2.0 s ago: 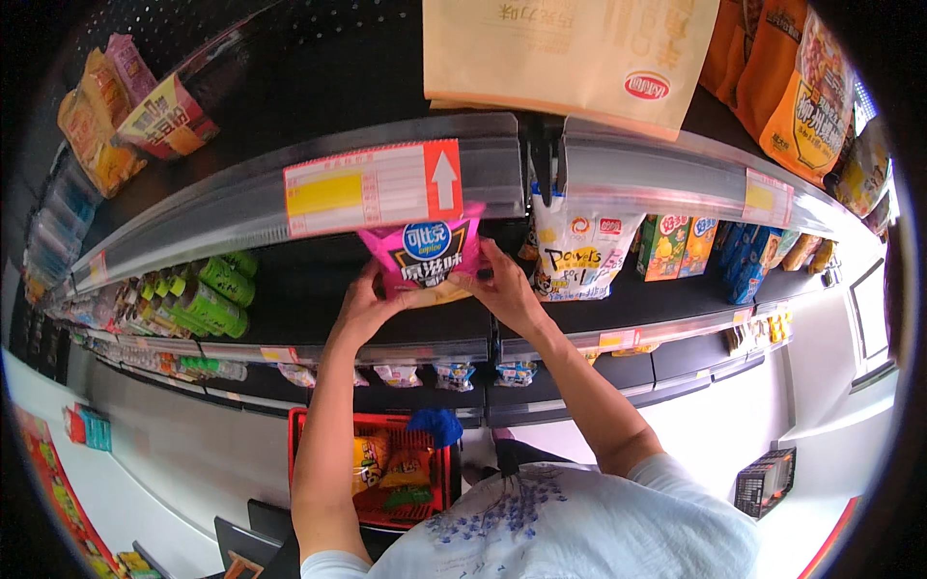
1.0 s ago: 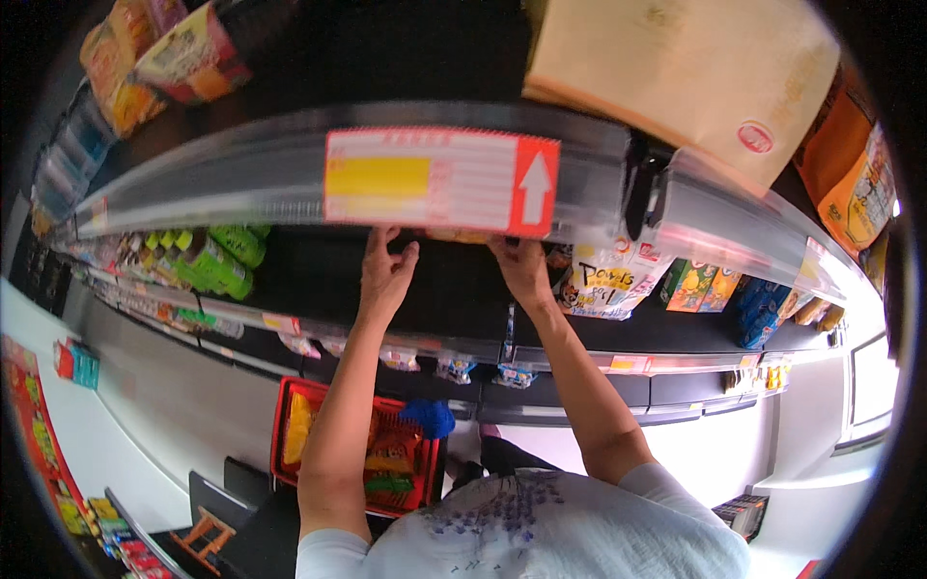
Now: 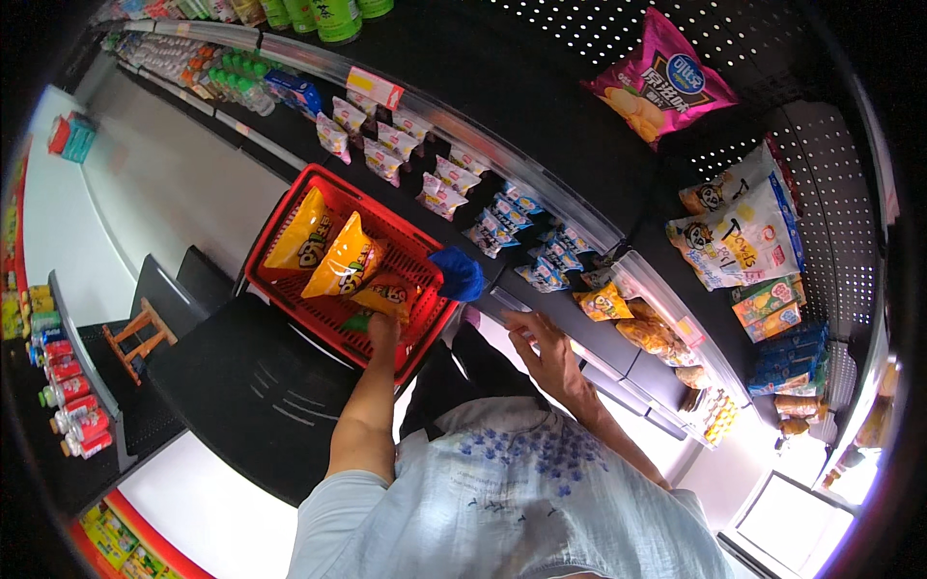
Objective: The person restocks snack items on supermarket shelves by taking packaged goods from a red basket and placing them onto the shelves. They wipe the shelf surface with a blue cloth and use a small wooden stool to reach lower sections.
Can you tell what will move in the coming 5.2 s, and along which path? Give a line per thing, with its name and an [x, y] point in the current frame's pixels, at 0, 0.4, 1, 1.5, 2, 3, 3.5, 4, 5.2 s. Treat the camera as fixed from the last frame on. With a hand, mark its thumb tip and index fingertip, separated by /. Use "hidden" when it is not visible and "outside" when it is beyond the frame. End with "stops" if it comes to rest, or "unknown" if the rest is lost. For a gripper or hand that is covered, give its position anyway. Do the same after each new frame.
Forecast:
small yellow snack bag: [387, 297] [399, 289] [459, 302] [607, 244] [655, 138] [675, 109] stops
green snack bag: [359, 321] [359, 321] [359, 321] [359, 321] [359, 321] [359, 321] [359, 321] [378, 312] [496, 335]
left hand: [392, 309]/[391, 318] [388, 306]/[382, 297] [366, 288]/[350, 293] [508, 293]/[503, 207] [598, 163]/[602, 119] [443, 184]/[434, 153] [380, 337]/[374, 335] [389, 320]/[384, 324] [412, 316]/[392, 295]
right hand: [515, 335]/[512, 316] [510, 338]/[511, 317] [472, 350]/[458, 253] [560, 302]/[572, 239] [611, 180]/[661, 157] [648, 194]/[684, 177] [529, 307]/[530, 280] [529, 334]/[530, 315] [487, 388]/[487, 303]

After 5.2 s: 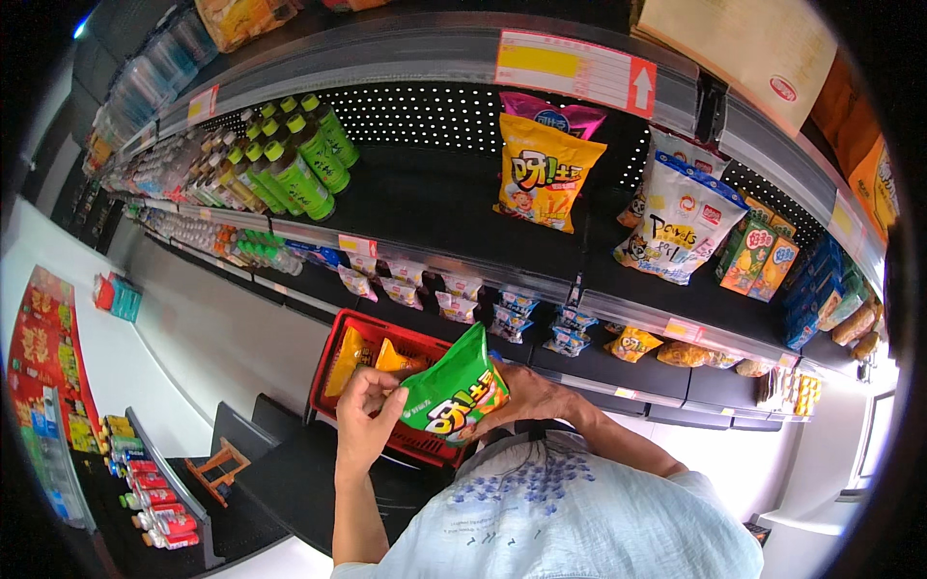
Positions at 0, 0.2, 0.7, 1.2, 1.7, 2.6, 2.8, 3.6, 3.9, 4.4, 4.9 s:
green snack bag: [455, 391] [487, 347] [530, 231] [535, 212] stops
large yellow snack bag: [397, 359] [397, 359] [397, 359] [397, 359] [397, 359] [398, 377] [399, 379] [336, 404] [324, 367] [345, 211] [381, 159]
left hand: [408, 397]/[391, 386] [453, 390]/[430, 338] [509, 282]/[494, 245] [505, 242]/[496, 216] [490, 257]/[475, 223] [393, 394]/[383, 390] [394, 393]/[390, 395] [304, 397]/[302, 397] [278, 357]/[267, 337] [347, 288]/[322, 249] [372, 189]/[360, 168]
right hand: [478, 435]/[473, 376] [497, 397]/[498, 331] [527, 281]/[560, 230] [541, 252]/[568, 224] [547, 257]/[573, 224] [512, 400]/[507, 389] [506, 409]/[501, 397] [418, 431]/[395, 365] [406, 411]/[393, 344] [397, 276]/[418, 208] [410, 193]/[434, 160]

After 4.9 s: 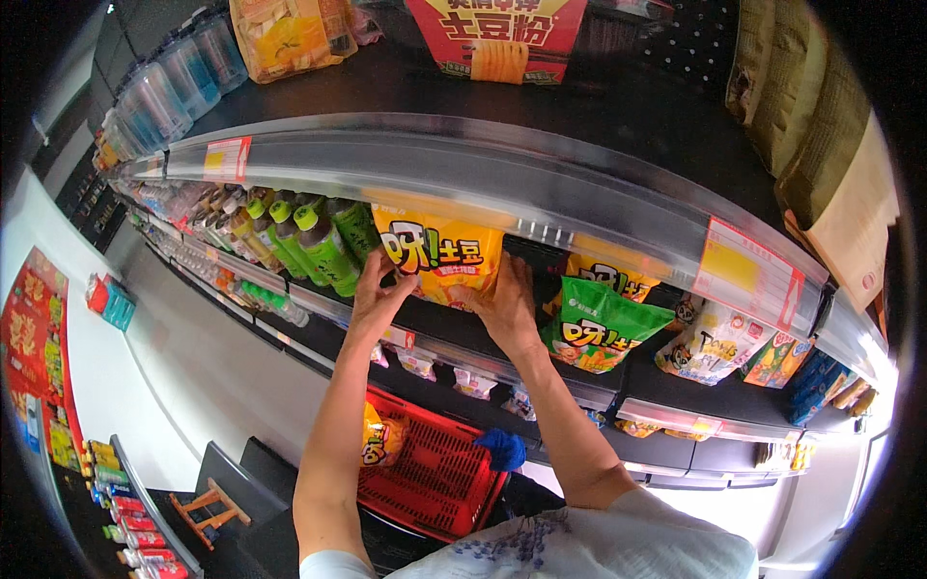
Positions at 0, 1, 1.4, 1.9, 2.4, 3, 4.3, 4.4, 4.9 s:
large yellow snack bag: [439, 253] [435, 213] stops
large yellow snack bag: [380, 437] [380, 437] [380, 437] [373, 433] [377, 446] [395, 491] [422, 254] [430, 254] [429, 244]
left hand: [416, 276]/[401, 247] [414, 316]/[395, 291] [383, 469]/[363, 461] [364, 443]/[348, 432] [370, 451]/[369, 451] [354, 491]/[352, 486] [403, 290]/[388, 264] [405, 290]/[391, 264] [398, 294]/[376, 263]
right hand: [460, 287]/[488, 251] [476, 269]/[501, 239] [463, 460]/[450, 440] [486, 483]/[474, 472] [483, 491]/[475, 472] [447, 513]/[430, 441] [440, 307]/[473, 251] [445, 310]/[478, 255] [449, 309]/[486, 248]

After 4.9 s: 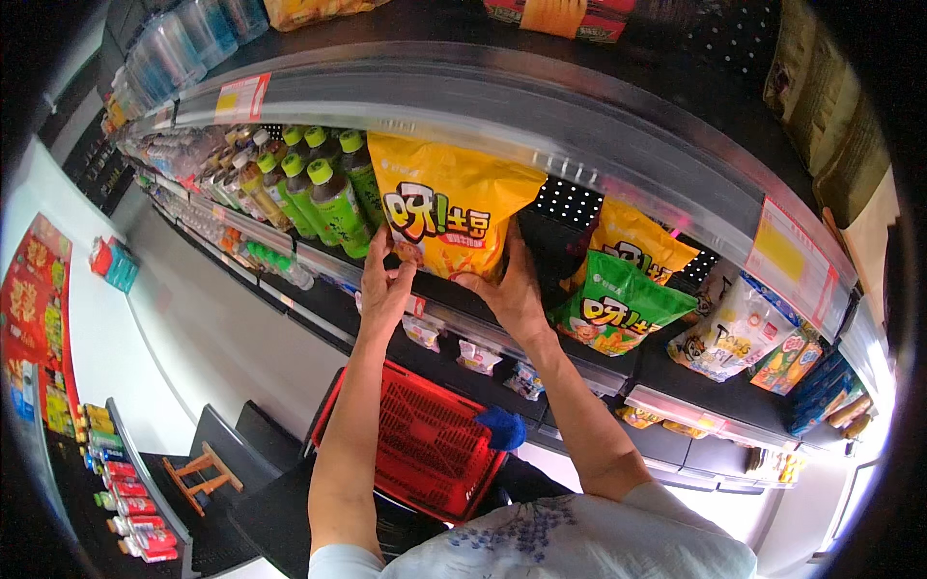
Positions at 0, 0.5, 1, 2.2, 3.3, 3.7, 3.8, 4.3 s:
red shopping basket: [417, 440] [417, 440] [417, 440] [401, 456] [366, 513] [343, 550] stops
blue cloth: [501, 427] [501, 427] [501, 427] [489, 454] [449, 515] [408, 547] stops
black office chair: [301, 507] [301, 507] [341, 540] [329, 563] outside outside outside outside
left hand: [410, 258]/[389, 225] [346, 444]/[330, 428] [308, 567]/[283, 567] outside outside outside stops
right hand: [463, 277]/[506, 217] [501, 414]/[500, 387] [527, 438]/[527, 442] [493, 449]/[475, 456] [452, 502]/[441, 506] [420, 524]/[411, 534] stops

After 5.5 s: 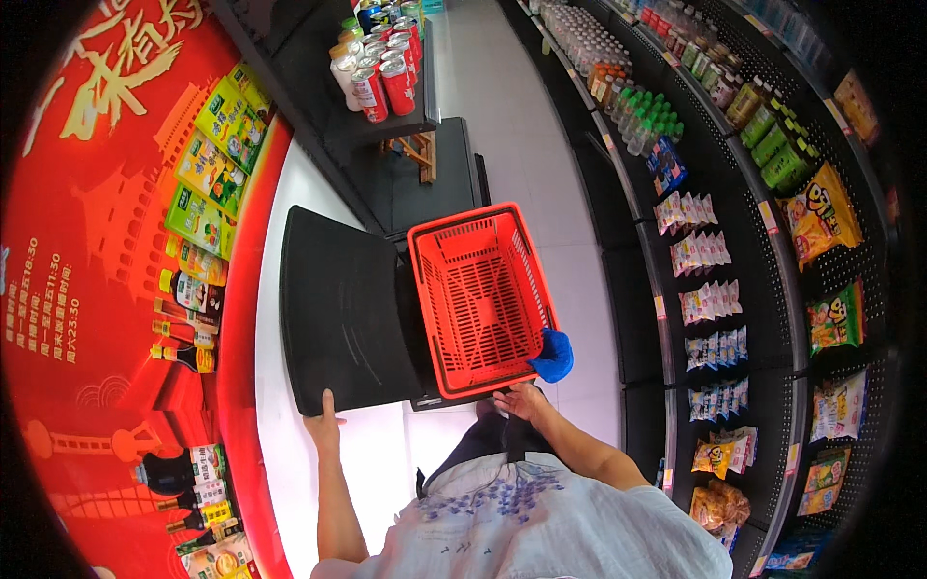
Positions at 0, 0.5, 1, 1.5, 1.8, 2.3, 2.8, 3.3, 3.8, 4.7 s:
red shopping basket: [482, 300] [480, 312] [480, 309] [480, 309] [480, 309] [481, 306] [473, 313] [475, 312] [479, 308] [587, 293]
blue cloth: [552, 356] [541, 374] [542, 376] [542, 376] [546, 371] [542, 379] [537, 382] [537, 381] [544, 380] [562, 389]
black office chair: [394, 316] [384, 320] [382, 323] [372, 336] stops
left hand: [326, 390]/[315, 388] [314, 391]/[300, 391] [318, 401]/[314, 411] [523, 398]/[500, 387] [551, 384]/[526, 369] [525, 371]/[502, 369] [420, 369]/[403, 367] [429, 372]/[424, 366] [433, 393]/[428, 373] [496, 290]/[502, 273]
right hand: [509, 385]/[505, 383] [497, 399]/[493, 399] [485, 423]/[480, 427] [568, 391]/[553, 399] [647, 351]/[635, 358] [602, 372]/[596, 379] [542, 389]/[548, 369] [535, 385]/[545, 372] [531, 331]/[539, 329] [620, 329]/[613, 329]

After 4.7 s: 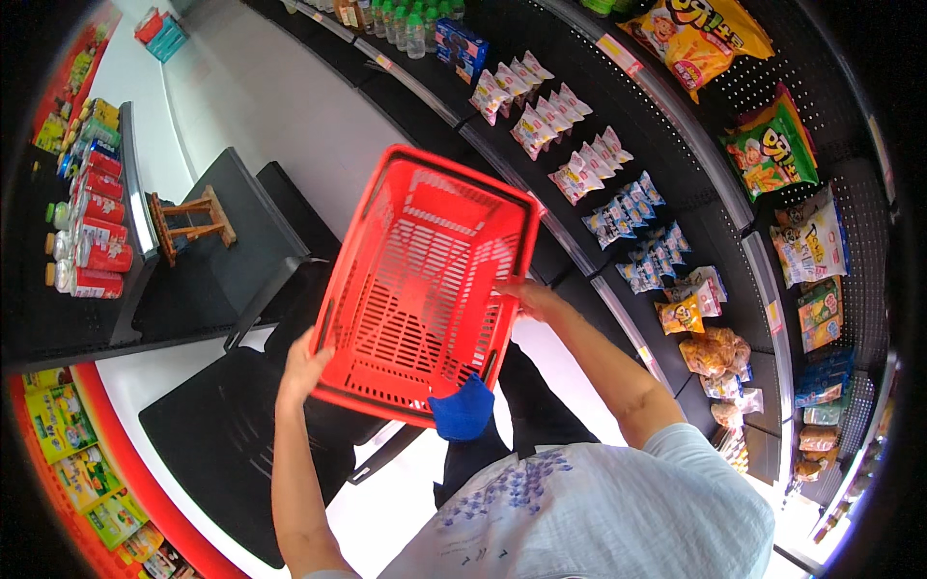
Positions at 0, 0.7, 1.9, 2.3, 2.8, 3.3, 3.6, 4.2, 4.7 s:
red shopping basket: [426, 287] [514, 290] stops
blue cloth: [462, 408] [433, 322] [452, 271] stops
black office chair: [287, 413] [287, 413] [287, 413] [287, 413] [287, 413] [287, 413] [287, 413] [306, 408] [304, 418]
left hand: [332, 349]/[328, 322] [419, 402]/[415, 406] [417, 416]/[414, 424] [421, 415]/[418, 419] [431, 401]/[422, 410] [434, 396]/[424, 405] [431, 401]/[419, 399] [322, 288]/[290, 280] [319, 284]/[290, 276]
right hand: [494, 286]/[489, 282] [521, 346]/[515, 344] [498, 323]/[489, 322] [493, 331]/[484, 337] [527, 370]/[522, 374] [595, 363]/[590, 366] [574, 352]/[572, 349] [516, 280]/[516, 289] [495, 258]/[499, 268]

